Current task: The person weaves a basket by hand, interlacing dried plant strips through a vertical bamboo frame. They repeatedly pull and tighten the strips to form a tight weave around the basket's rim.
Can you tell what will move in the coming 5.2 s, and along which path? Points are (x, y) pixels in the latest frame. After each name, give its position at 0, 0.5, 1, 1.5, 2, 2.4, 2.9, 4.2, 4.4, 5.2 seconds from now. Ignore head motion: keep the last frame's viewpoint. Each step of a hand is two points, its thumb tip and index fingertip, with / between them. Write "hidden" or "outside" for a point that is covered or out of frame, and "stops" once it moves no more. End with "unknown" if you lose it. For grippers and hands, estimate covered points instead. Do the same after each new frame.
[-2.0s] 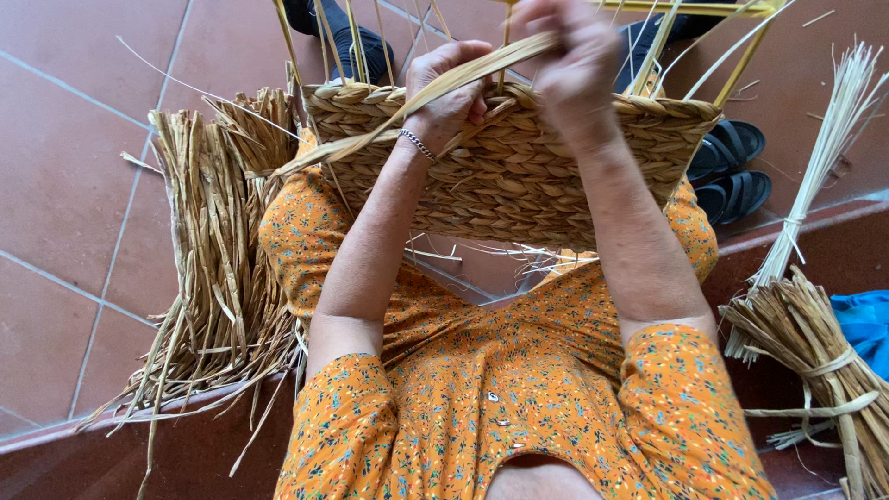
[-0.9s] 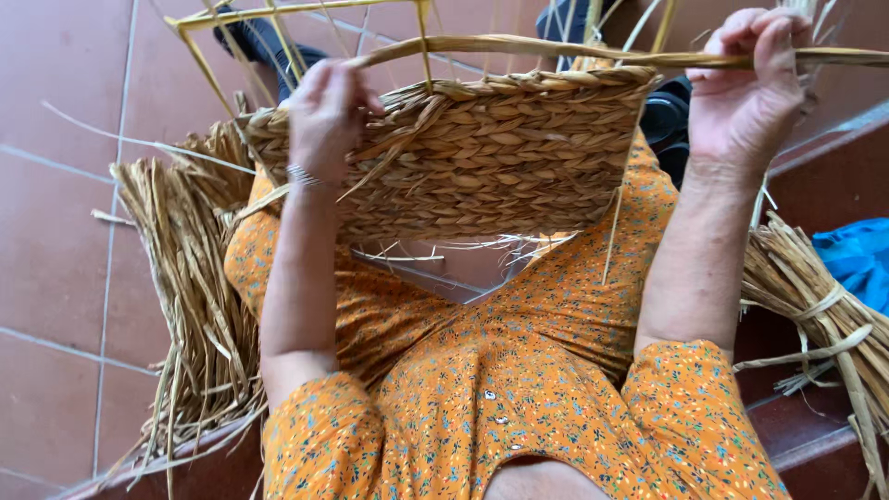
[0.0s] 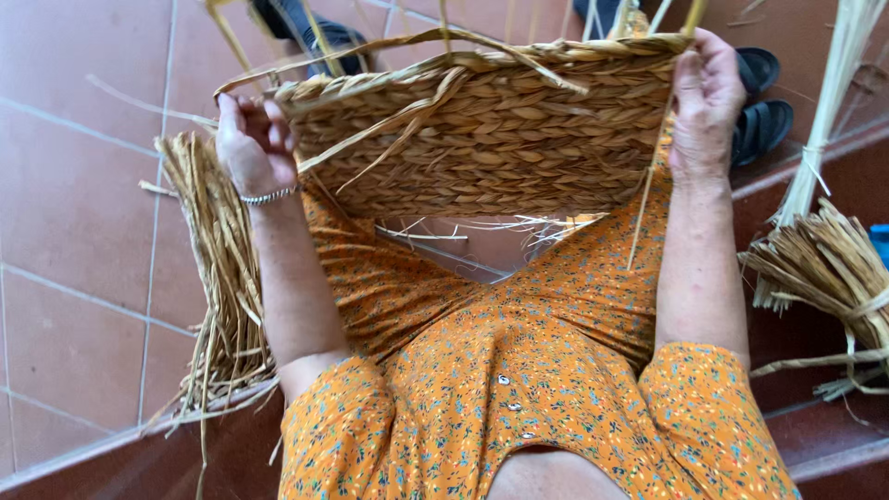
woven basket with yellow frame: (479, 128) (499, 125) (512, 121) (501, 127) (517, 133) (510, 141) (512, 140) (511, 146) stops
dried plant strip: (403, 39) (333, 68) (254, 103) (253, 107) (309, 135) (431, 115) (359, 49) (329, 184) (335, 177) (322, 166)
left hand: (222, 95)/(245, 107) (197, 102)/(228, 103) (158, 127)/(200, 120) (280, 93)/(300, 91) (358, 148)/(335, 155) (409, 129)/(403, 124) (457, 72)/(461, 62) (426, 133)/(415, 89) (449, 121)/(438, 62) (417, 130)/(397, 107)
right hand: (686, 57)/(685, 35) (714, 41)/(711, 26) (719, 40)/(715, 25) (731, 23)/(740, 2) (728, 23)/outside (497, 104)/(470, 54) (486, 72)/(485, 63) (473, 77)/(472, 73) (474, 83)/(473, 77) (465, 53)/(466, 31)

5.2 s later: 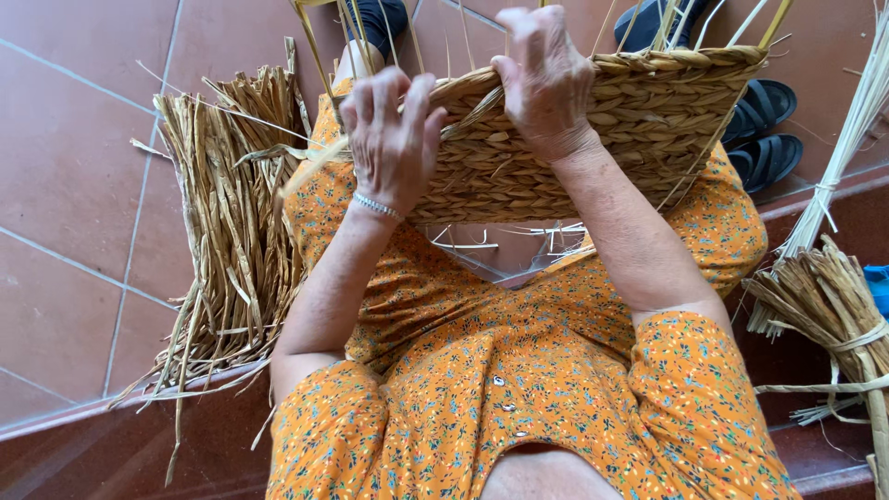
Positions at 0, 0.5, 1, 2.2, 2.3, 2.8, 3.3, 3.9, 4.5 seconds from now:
woven basket with yellow frame: (535, 150) (532, 146) (541, 147) (553, 126) (557, 121) (560, 123) (542, 142) (541, 148) (538, 148)
dried plant strip: (340, 146) (384, 64) (381, 33) (353, 117) (355, 119) (368, 106) (283, 159) (322, 122) (289, 119)
dried plant strip: hidden hidden hidden hidden hidden (222, 179) (382, 81) (348, 79) (413, 95)
left hand: (442, 120)/(427, 95) (372, 89)/(367, 71) (478, 17)/(460, 30) unknown
right hand: (501, 48)/(507, 26) (490, 78)/(487, 67) (498, 62)/(499, 55) (543, 54)/(548, 45) (545, 51)/(557, 43) (551, 51)/(554, 43) (518, 74)/(522, 68) (506, 72)/(512, 63) (484, 85)/(474, 65)

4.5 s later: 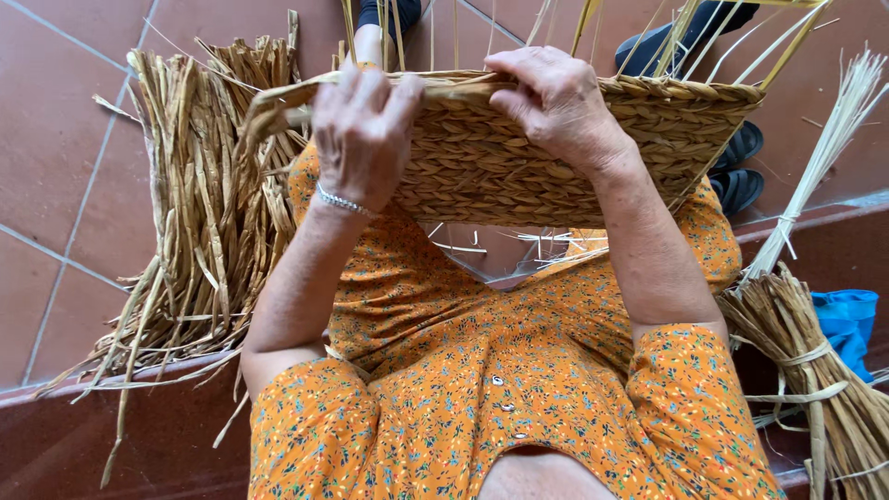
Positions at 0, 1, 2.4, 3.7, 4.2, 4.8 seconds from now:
dried plant strip: (431, 87) (373, 71) (337, 35) (391, 83) (401, 79) (380, 75)
left hand: (408, 87)/(414, 80) (440, 128)/(457, 111) (454, 86)/(458, 61) (384, 86)/(377, 69) (401, 73)/(381, 59) (436, 4)/(435, 6)
right hand: (501, 88)/(496, 66) (487, 70)/(485, 68) (487, 66)/(484, 59) (473, 43)/(485, 27) (457, 78)/(449, 59) (461, 51)/(456, 44)

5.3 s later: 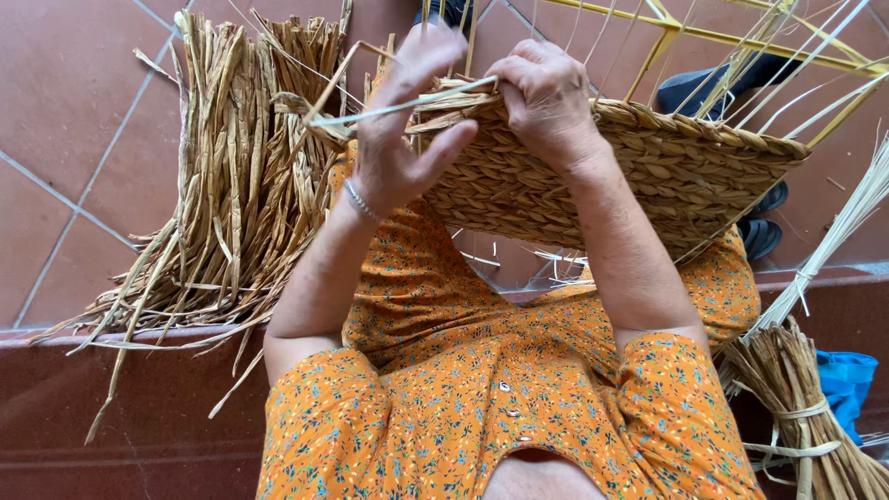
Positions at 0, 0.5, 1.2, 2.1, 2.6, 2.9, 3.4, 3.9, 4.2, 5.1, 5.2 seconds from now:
woven basket with yellow frame: (590, 178) (596, 177) (596, 174) (598, 172) (603, 171) (601, 172) (599, 170) (602, 170) (602, 170) (598, 160) (599, 157)
dried plant strip: (403, 107) (366, 81) (436, 78) (394, 34) (293, 51) (410, 85) (397, 80) (374, 33) (383, 28) (401, 84) (403, 82)
left hand: (451, 114)/(449, 65) (291, 83)/(285, 78) (411, 73)/(409, 56) (397, 87)/(441, 96) (417, 70)/(403, 47) (394, 78)/(384, 67) (380, 74)/(367, 66) (488, 23)/(479, 12) (414, 70)/(431, 78) (341, 57)/(337, 61) (279, 71)/(277, 70)
right hand: (499, 74)/(495, 74) (505, 59)/(506, 63) (489, 94)/(486, 73) (488, 62)/(488, 58) (480, 65)/(483, 71) (498, 53)/(501, 47) (470, 81)/(464, 60) (483, 71)/(476, 63) (466, 57)/(464, 52) (484, 64)/(474, 50) (486, 67)/(478, 50)

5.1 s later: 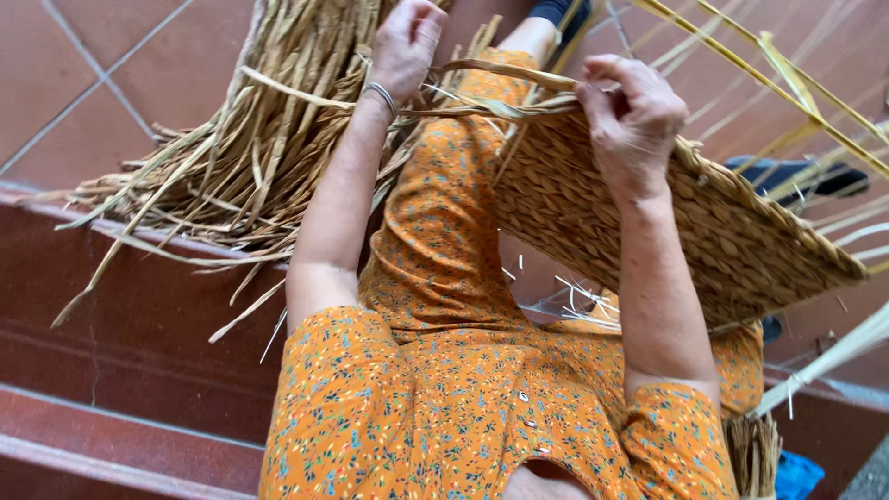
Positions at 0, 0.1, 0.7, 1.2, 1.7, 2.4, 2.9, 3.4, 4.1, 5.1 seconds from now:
dried plant strip: (500, 69) (503, 69) (511, 75) (509, 72) (408, 56) (404, 56) (429, 58) hidden hidden hidden
dried plant strip: hidden hidden (315, 8) (241, 11) (460, 55) (457, 37) (497, 54) (574, 17) (593, 19) (619, 6)
left hand: (437, 16)/(430, 17) (363, 4)/(360, 2) (334, 15)/(326, 5) outside (567, 81)/(562, 71) (570, 74)/(572, 69) (505, 109)/(498, 100) (539, 85)/(537, 55) (487, 54)/(474, 70) (556, 44)/(586, 16)
right hand: (590, 81)/(588, 64) (592, 85)/(593, 65) (594, 92)/(601, 77) (595, 84)/(599, 81) (585, 117)/(586, 113) (593, 91)/(597, 89) (582, 53)/(572, 43) (567, 66)/(572, 59) (589, 57)/(606, 38) (525, 70)/(551, 72)

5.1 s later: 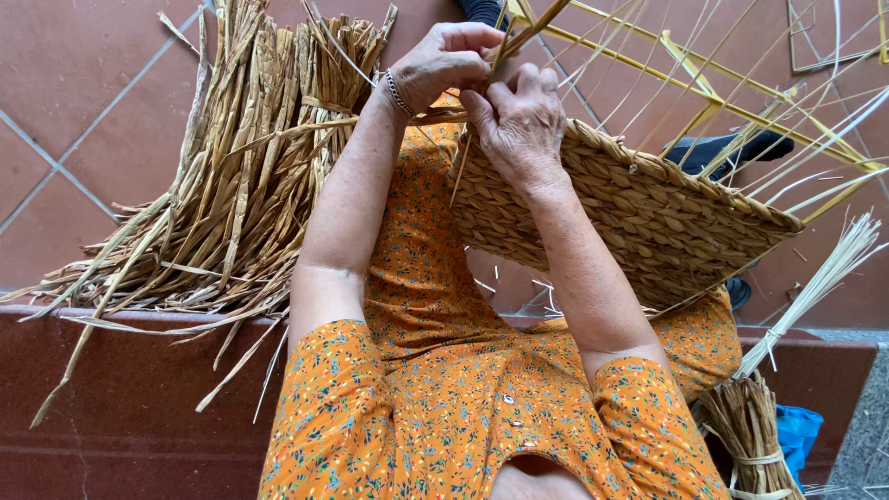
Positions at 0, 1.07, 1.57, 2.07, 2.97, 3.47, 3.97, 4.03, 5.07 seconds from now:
dried plant strip: (535, 28) (508, 49) (476, 18) (423, 37) (554, 256) (559, 253) (507, 229) (502, 234) hidden
left hand: (488, 68)/(509, 40) (354, 0)/(378, 13) outside outside (470, 109)/(466, 96) (457, 63)/(458, 62) (487, 53)/(491, 49) (486, 56)/(498, 51) (489, 88)/(500, 80)
right hand: (464, 96)/(488, 94) (588, 203)/(585, 195) (516, 138)/(510, 124) (526, 109)/(517, 95) (565, 114)/(576, 97) (567, 110)/(577, 112) (511, 120)/(517, 122) (516, 94)/(518, 92) (560, 91)/(541, 106)

